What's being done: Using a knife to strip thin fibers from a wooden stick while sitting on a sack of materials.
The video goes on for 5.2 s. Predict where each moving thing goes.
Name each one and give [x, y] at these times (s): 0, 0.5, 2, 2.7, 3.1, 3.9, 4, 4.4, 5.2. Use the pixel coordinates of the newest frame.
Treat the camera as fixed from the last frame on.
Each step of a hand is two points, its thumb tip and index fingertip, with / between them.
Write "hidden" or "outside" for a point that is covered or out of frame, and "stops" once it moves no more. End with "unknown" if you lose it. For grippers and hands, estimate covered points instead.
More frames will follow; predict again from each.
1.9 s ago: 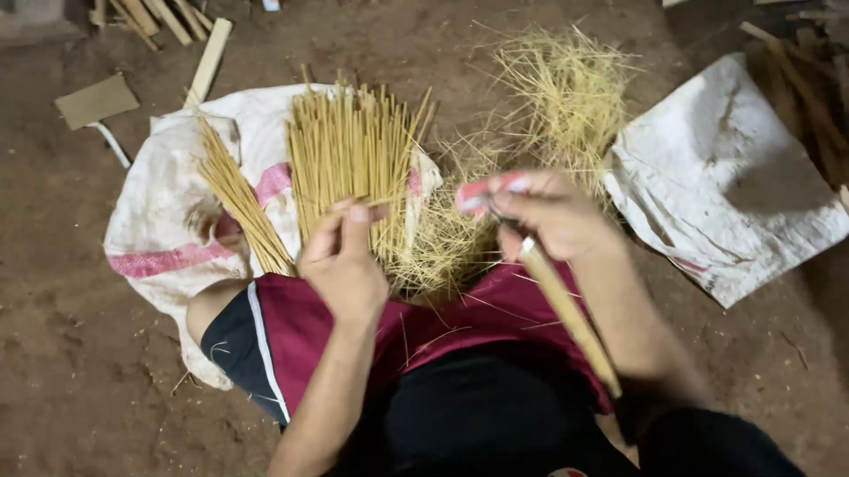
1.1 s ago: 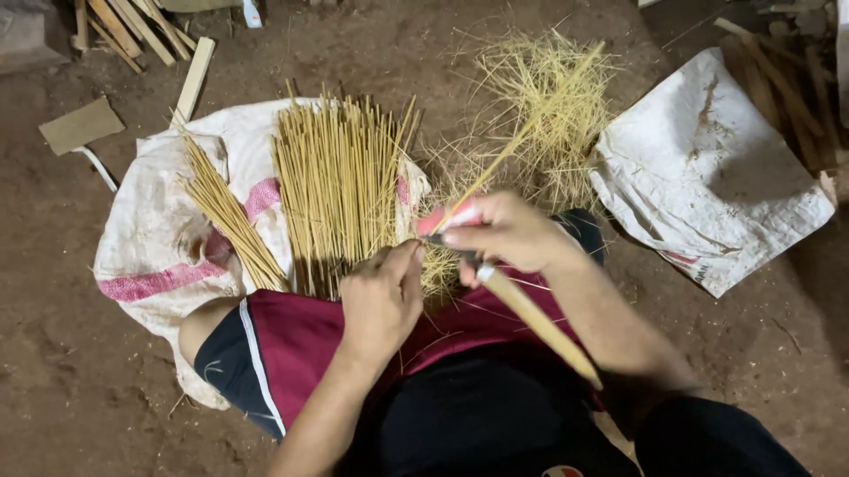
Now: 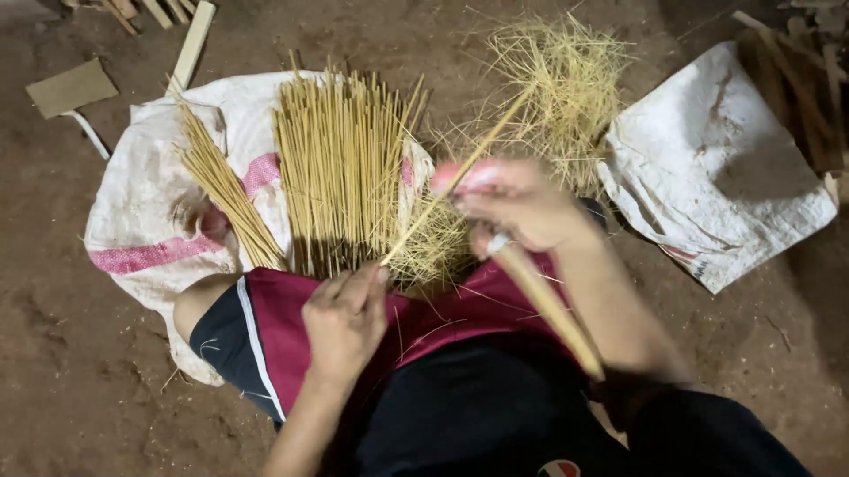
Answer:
wooden-handled knife: [533, 285] [585, 241] [543, 282] [563, 227] [436, 250] [356, 246] [364, 244] [406, 220] [498, 264]
thin bamboo stick: [458, 178] [452, 201] [451, 203] [349, 190] [256, 181] [226, 178] hidden hidden hidden
left hand: [383, 271]/[381, 264] [367, 295]/[366, 289] [421, 244]/[415, 241] [338, 262]/[347, 253] [285, 222]/[293, 222] [265, 219]/[255, 235] [264, 215]/[258, 229] [319, 210]/[317, 210] [404, 209]/[417, 203]
right hand: [455, 195]/[436, 190] [542, 125]/[517, 121] [476, 202]/[451, 192] [518, 107]/[500, 102] [346, 187]/[356, 191] [265, 208]/[282, 204] [273, 200]/[289, 197] [326, 164]/[339, 166] [440, 172]/[442, 183]

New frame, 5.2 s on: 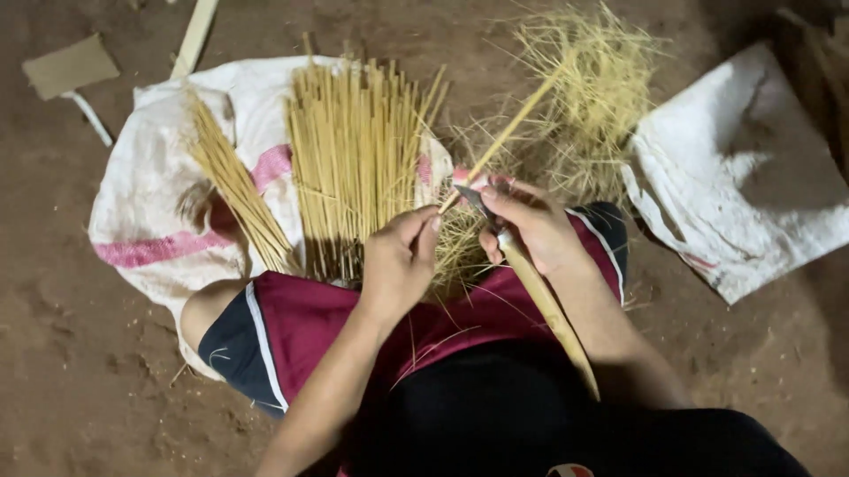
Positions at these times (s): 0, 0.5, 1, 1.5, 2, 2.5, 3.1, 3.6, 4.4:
wooden-handled knife: [535, 288] [603, 346] [623, 342] [700, 264] [694, 266] [640, 297] [691, 252] [794, 193] [658, 261]
thin bamboo stick: [501, 139] [605, 171] [625, 171] [526, 155] [561, 172] [608, 96] [582, 106] [546, 118] [611, 83]
left hand: [435, 221]/[448, 215] [491, 264]/[492, 256] [500, 270]/[501, 262] [426, 278]/[430, 261] [446, 291]/[453, 274] [464, 244]/[481, 237] [456, 251]/[470, 243] [426, 257]/[434, 253] [476, 230]/[491, 231]
right hand: [479, 187]/[479, 197] [542, 258]/[522, 224] [564, 252]/[537, 228] [680, 108]/[658, 87] [645, 140]/[610, 131] [560, 207]/[522, 188] [619, 122]/[576, 96] outside [575, 164]/[536, 154]

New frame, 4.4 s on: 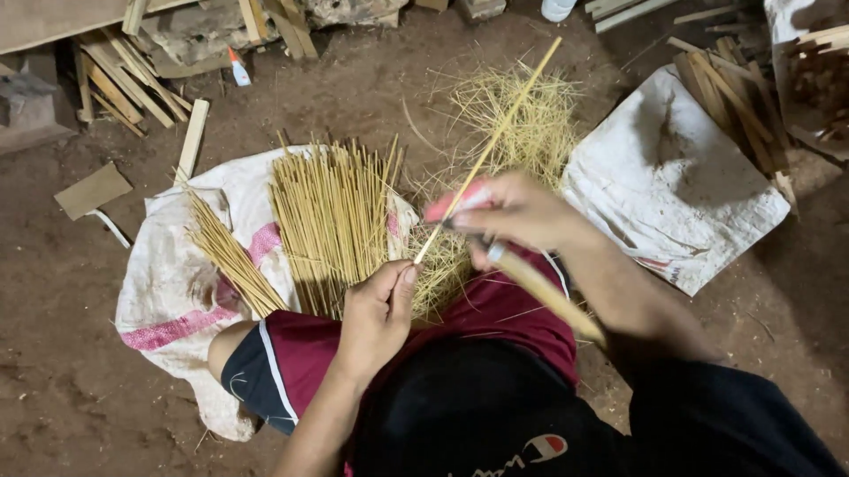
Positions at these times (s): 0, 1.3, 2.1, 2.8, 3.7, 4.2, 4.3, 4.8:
wooden-handled knife: [528, 278] [557, 248] [519, 287] [507, 288] [513, 266] [503, 286] [537, 255] [510, 280]
thin bamboo stick: [484, 155] [439, 228] [443, 219] [466, 182] [388, 265] [455, 182] [451, 194] [451, 194]
left hand: [410, 275]/[424, 273] [369, 332]/[369, 320] [378, 326]/[382, 312] [401, 284]/[408, 275] [443, 261]/[461, 258] [402, 271]/[417, 282] [394, 285]/[405, 289] [404, 278]/[407, 273]
right hand: [457, 221]/[433, 217] [499, 162]/[476, 153] [449, 216]/[424, 206] [444, 240]/[425, 234] [451, 184]/[448, 187] [440, 239]/[420, 236] [480, 182]/[455, 176] [450, 225]/[428, 218]

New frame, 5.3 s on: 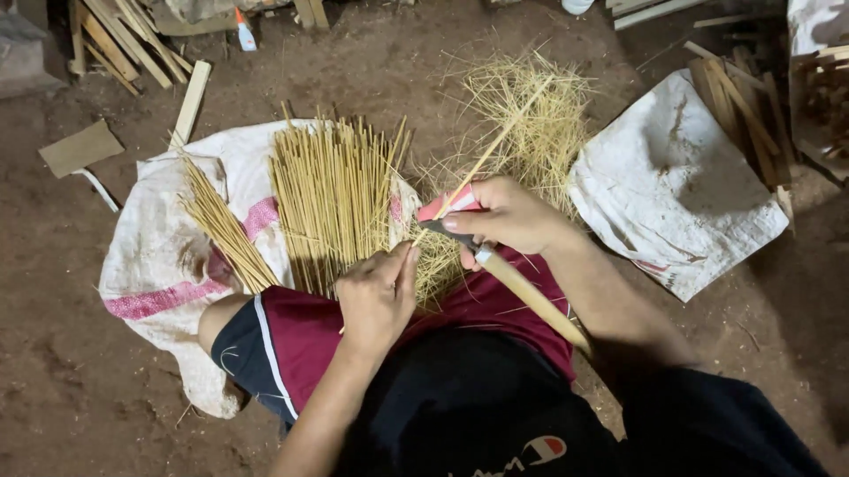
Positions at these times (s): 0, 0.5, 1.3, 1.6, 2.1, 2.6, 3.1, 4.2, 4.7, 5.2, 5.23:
wooden-handled knife: [513, 280] [528, 271] [547, 248] [526, 269] [567, 236] [616, 226] [529, 260] [567, 251] [581, 238] [557, 251] [553, 252]
thin bamboo stick: [448, 203] [440, 212] [434, 211] [437, 212] [428, 220] [412, 196] [399, 230] [494, 160] [492, 158] [474, 179] [469, 186]
left hand: [413, 253]/[416, 251] [407, 259]/[405, 256] [403, 256]/[396, 255] [408, 255]/[403, 253] [392, 266]/[387, 265] [375, 271]/[380, 269] [440, 219]/[459, 217] [403, 271]/[421, 277] [404, 265]/[408, 260] [412, 269]/[411, 254] [417, 263]/[414, 248]
right hand: [457, 225]/[436, 217] [464, 205]/[441, 195] [497, 169]/[473, 155] [465, 205]/[441, 197] [520, 149]/[495, 139] [589, 83]/[580, 62] [482, 161]/[466, 153] [518, 166]/[493, 153] [535, 139]/[513, 121] [505, 174]/[483, 164] [502, 177]/[480, 168]

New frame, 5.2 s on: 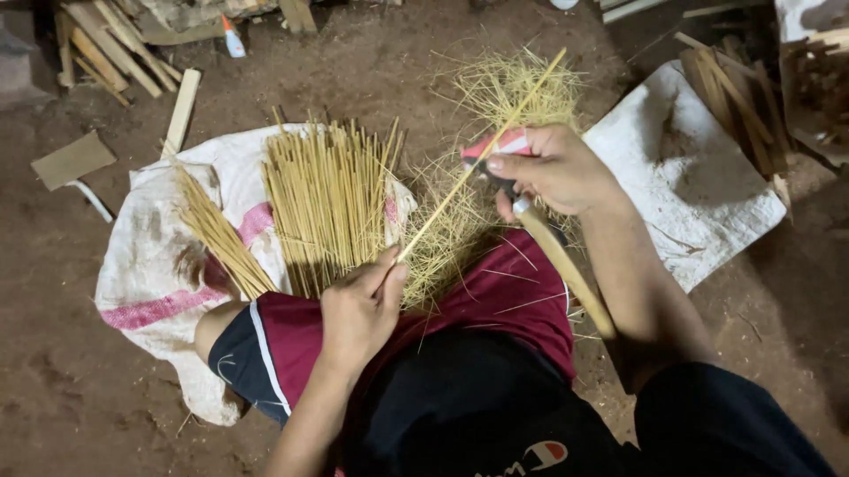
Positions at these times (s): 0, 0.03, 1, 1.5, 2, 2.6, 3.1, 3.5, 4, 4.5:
wooden-handled knife: [549, 245] [546, 247] [553, 243] [523, 272] [573, 238] [560, 250] [557, 256] [526, 280] [512, 298] [531, 284]
thin bamboo stick: [464, 176] [460, 184] [449, 205] [435, 223] [412, 240] [415, 240] [311, 178] [396, 238] [437, 217] [437, 230]
left hand: [406, 269]/[404, 254] [410, 263]/[407, 248] [405, 264]/[417, 261] [408, 253]/[422, 251] [399, 262]/[403, 260] [407, 259]/[405, 253] [355, 238]/[344, 227] [423, 243]/[437, 225] [414, 244]/[415, 241] [409, 263]/[409, 257]
right hand: [494, 170]/[472, 161] [492, 173]/[470, 165] [500, 167]/[477, 160] [460, 211]/[438, 209] [527, 145]/[498, 123] [512, 170]/[482, 154] [506, 180]/[504, 176] [464, 189]/[457, 198] [444, 232]/[421, 225] [466, 216]/[441, 210]

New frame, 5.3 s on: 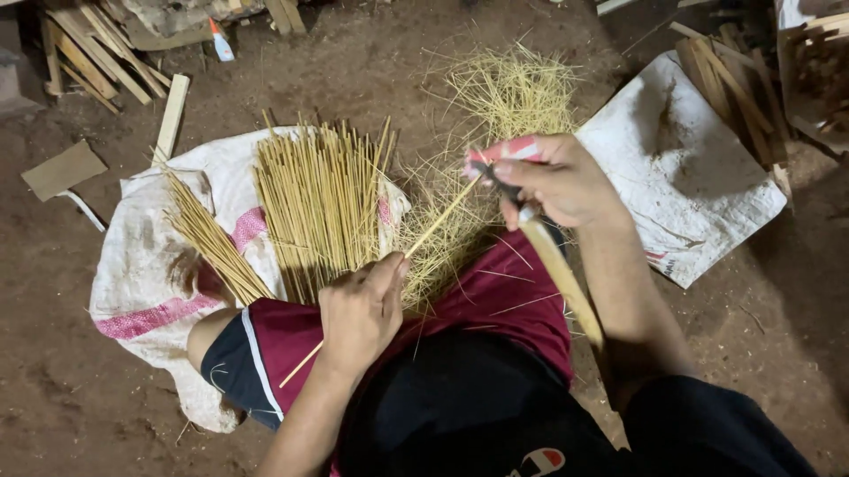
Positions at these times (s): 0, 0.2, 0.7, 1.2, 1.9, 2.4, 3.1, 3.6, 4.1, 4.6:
wooden-handled knife: [553, 258] [585, 252] [543, 261] [541, 261] [583, 245] [527, 277] [505, 274] [373, 275] [324, 283] [384, 251]
thin bamboo stick: [391, 270] [378, 276] [393, 263] [384, 274] [442, 204] [478, 166] [327, 202] [221, 233] [206, 232] hidden
left hand: [404, 268]/[406, 262] [393, 269]/[394, 264] [399, 265]/[401, 261] [392, 270]/[392, 264] [375, 276]/[375, 268] [396, 257]/[405, 255] [342, 292]/[348, 282] [266, 282]/[270, 285] [258, 278]/[253, 287] [321, 240]/[323, 242]
right hand: [499, 174]/[480, 161] [546, 138]/[531, 118] [493, 182]/[470, 157] [480, 181]/[452, 162] [539, 130]/[521, 107] [459, 207]/[436, 199] [448, 167]/[447, 186] [270, 238]/[287, 235] [242, 263]/[255, 258] [303, 212]/[317, 212]

